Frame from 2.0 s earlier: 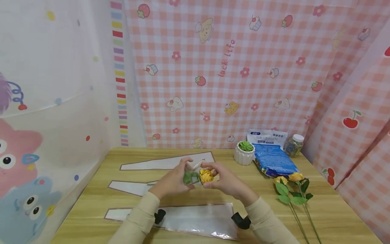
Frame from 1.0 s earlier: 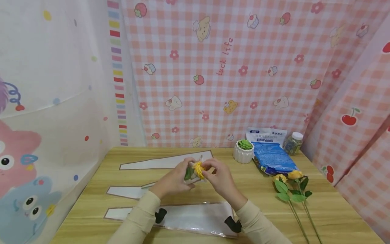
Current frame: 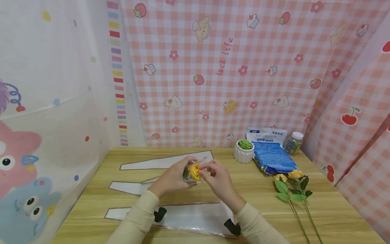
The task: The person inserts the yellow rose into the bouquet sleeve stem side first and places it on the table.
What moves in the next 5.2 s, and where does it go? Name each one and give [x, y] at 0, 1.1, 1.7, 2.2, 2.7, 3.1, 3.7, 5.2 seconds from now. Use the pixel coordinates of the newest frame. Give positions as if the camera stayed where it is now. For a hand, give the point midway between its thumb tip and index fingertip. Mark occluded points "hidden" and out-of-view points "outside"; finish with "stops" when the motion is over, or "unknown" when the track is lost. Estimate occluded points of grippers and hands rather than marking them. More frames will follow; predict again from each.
right hand: [198, 168] [200, 166] [203, 173] [202, 176] [205, 175] [202, 175] [196, 175] [200, 180]

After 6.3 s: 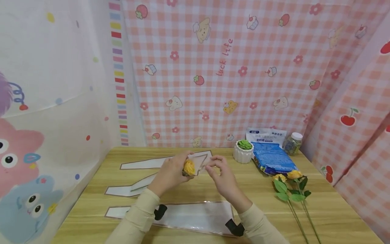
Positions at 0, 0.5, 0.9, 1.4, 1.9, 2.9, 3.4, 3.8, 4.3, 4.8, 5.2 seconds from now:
yellow rose: [186, 169] [185, 172] [186, 174] [188, 178] [185, 178] stops
clear bouquet sleeve: [150, 180] [150, 179] [149, 178] [151, 183] [176, 178] [171, 181] stops
left hand: [193, 164] [192, 165] [190, 168] [194, 171] [184, 174] [164, 180] [162, 178] [158, 181] [158, 200] [158, 209] [158, 209]
right hand: [204, 167] [204, 170] [209, 170] [205, 166] [213, 169] [216, 172] [216, 171] [225, 170] [223, 203] [224, 213] [222, 205]

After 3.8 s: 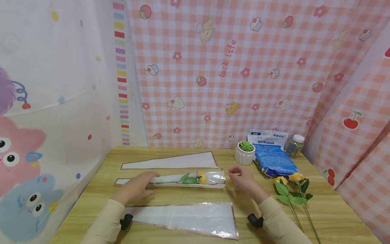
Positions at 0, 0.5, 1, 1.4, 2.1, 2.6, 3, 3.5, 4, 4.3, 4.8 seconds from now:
clear bouquet sleeve: [182, 218] [182, 218] [180, 218] [179, 215] [179, 213] [179, 212] [179, 213] [183, 210] [158, 211] [161, 208] [163, 206]
left hand: [159, 181] [159, 201] [159, 210] [158, 210] [158, 210] [158, 210] [159, 209] [186, 200] [213, 217] [206, 216] [209, 208]
right hand: [226, 171] [224, 204] [225, 214] [223, 206] [225, 192] [221, 195] [220, 199] [212, 197] [207, 205] [208, 200] [209, 195]

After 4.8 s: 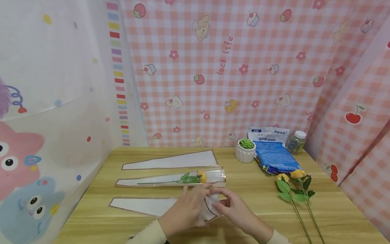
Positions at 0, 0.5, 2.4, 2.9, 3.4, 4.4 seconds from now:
clear bouquet sleeve: [163, 207] [160, 202] [153, 205] stops
yellow rose: [305, 194] [305, 194] [305, 194] hidden hidden [297, 169]
left hand: [209, 208] [204, 202] [201, 202] [201, 204] stops
right hand: [209, 194] [205, 199] [303, 187] unknown

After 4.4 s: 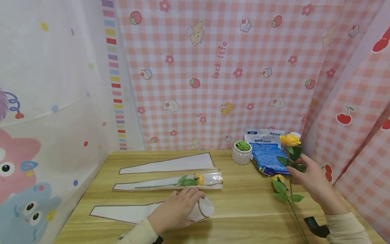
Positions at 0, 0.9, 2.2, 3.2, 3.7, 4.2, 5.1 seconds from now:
yellow rose: [291, 168] [279, 162] [256, 160] [236, 168] [230, 171] [224, 176] [217, 182]
right hand: [282, 162] [274, 150] [254, 152] [233, 160] [230, 161] [235, 158] [237, 165]

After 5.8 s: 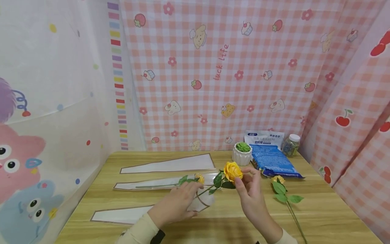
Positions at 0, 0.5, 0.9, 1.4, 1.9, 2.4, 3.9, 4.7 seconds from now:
clear bouquet sleeve: [147, 210] [147, 211] [147, 210] [147, 208] [147, 207] [147, 206] [153, 199] [158, 199]
yellow rose: [216, 184] [212, 187] [210, 189] [208, 191] [207, 190] [205, 190] [199, 196] [199, 203]
left hand: [200, 196] [200, 196] [200, 195] [200, 194] [200, 193] [200, 192] [203, 190] [209, 195]
right hand: [237, 170] [231, 175] [228, 178] [224, 181] [222, 180] [218, 181] [204, 190] [199, 200]

